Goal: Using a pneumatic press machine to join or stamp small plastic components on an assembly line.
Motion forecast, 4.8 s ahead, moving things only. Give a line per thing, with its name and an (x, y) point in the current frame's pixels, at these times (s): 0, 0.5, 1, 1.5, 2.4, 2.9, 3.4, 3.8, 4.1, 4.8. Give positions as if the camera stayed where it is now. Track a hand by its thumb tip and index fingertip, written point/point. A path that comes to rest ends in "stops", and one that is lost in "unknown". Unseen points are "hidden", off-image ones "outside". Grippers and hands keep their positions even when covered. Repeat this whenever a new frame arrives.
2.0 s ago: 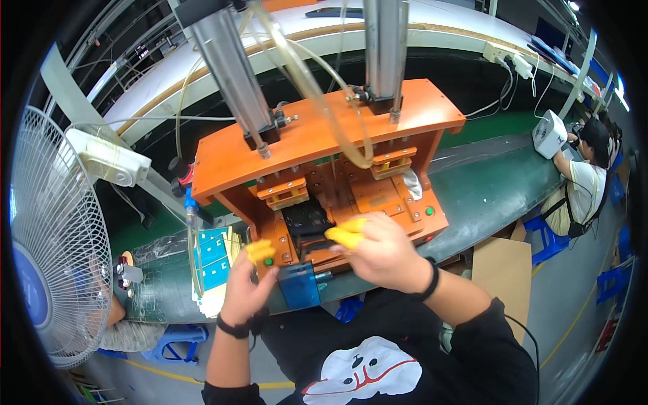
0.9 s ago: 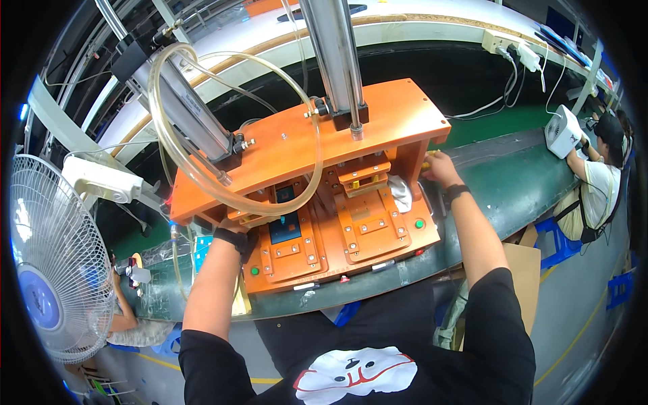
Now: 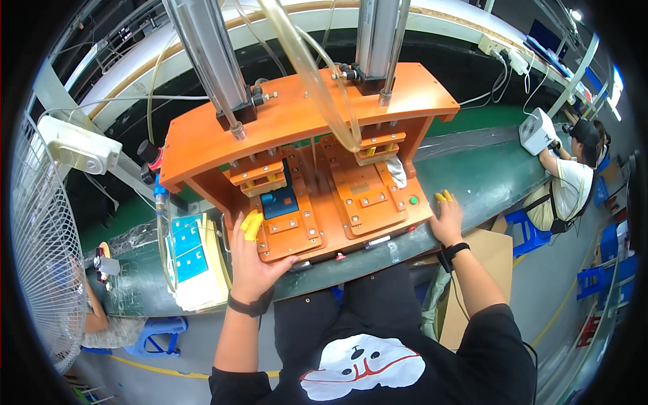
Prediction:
left hand: (290, 258)/(261, 218) (286, 258)/(258, 220) (281, 259)/(257, 220) (309, 330)/(309, 325) (303, 347)/(308, 332) (306, 328)/(304, 319) (299, 260)/(267, 219) (298, 255)/(264, 216) (298, 260)/(262, 221) (297, 262)/(260, 223)

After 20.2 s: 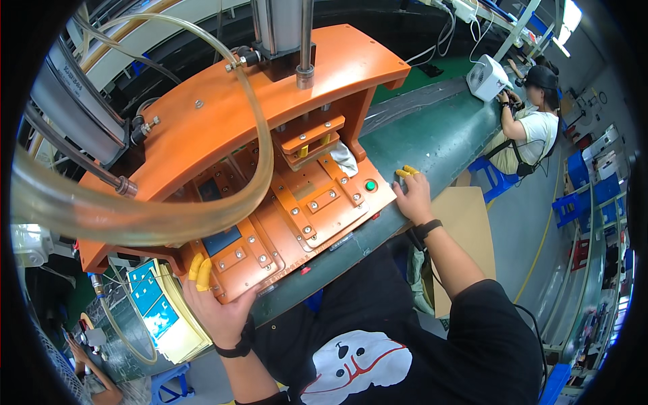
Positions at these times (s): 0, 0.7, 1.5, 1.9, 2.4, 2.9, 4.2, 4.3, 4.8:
black plastic phone frame: (429, 70) (429, 70) (429, 70) (429, 70) (429, 70) (429, 70) (430, 148) (446, 197) (212, 291)
left hand: (255, 287)/(208, 263) (254, 287)/(209, 263) (252, 283)/(207, 261) (251, 281)/(205, 259) (250, 280)/(203, 257) (243, 290)/(200, 264) (236, 302)/(190, 281) (192, 319)/(170, 306) (190, 312)/(165, 306)
right hand: (395, 186)/(401, 176) (396, 185)/(401, 177) (395, 183)/(400, 175) (394, 182)/(399, 173) (394, 182)/(402, 168) (393, 157)/(398, 149) (469, 144)/(458, 138) (508, 188)/(494, 180) (281, 318)/(259, 322)

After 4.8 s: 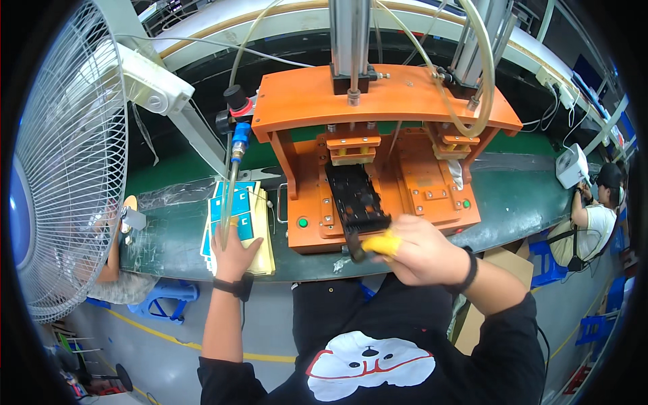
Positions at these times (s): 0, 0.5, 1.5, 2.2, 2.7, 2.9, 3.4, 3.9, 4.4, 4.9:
black plastic phone frame: (356, 202) (346, 180) (350, 190) (350, 190) (350, 190) (350, 190) (425, 219) (509, 210) hidden hidden
blue adhesive film: (233, 227) (233, 227) (232, 232) (186, 227) (211, 287) (286, 283) (351, 230) (340, 172) (340, 175) (349, 174)
left hand: (258, 242)/(236, 225) (258, 240)/(242, 227) (254, 243)/(241, 230) (168, 225)/(166, 223) (190, 286)/(191, 284) (265, 291)/(263, 280) (320, 217)/(321, 194) (314, 162)/(315, 151) (313, 157)/(316, 143) (331, 164)/(326, 148)
right hand: (379, 258)/(368, 249) (354, 227)/(352, 194) (292, 269)/(290, 231) (276, 298)/(271, 286) (358, 282)/(355, 271) (369, 246)/(375, 224) (469, 221)/(471, 208) (525, 244)/(521, 239) (461, 155)/(460, 161) (484, 213)/(490, 207)

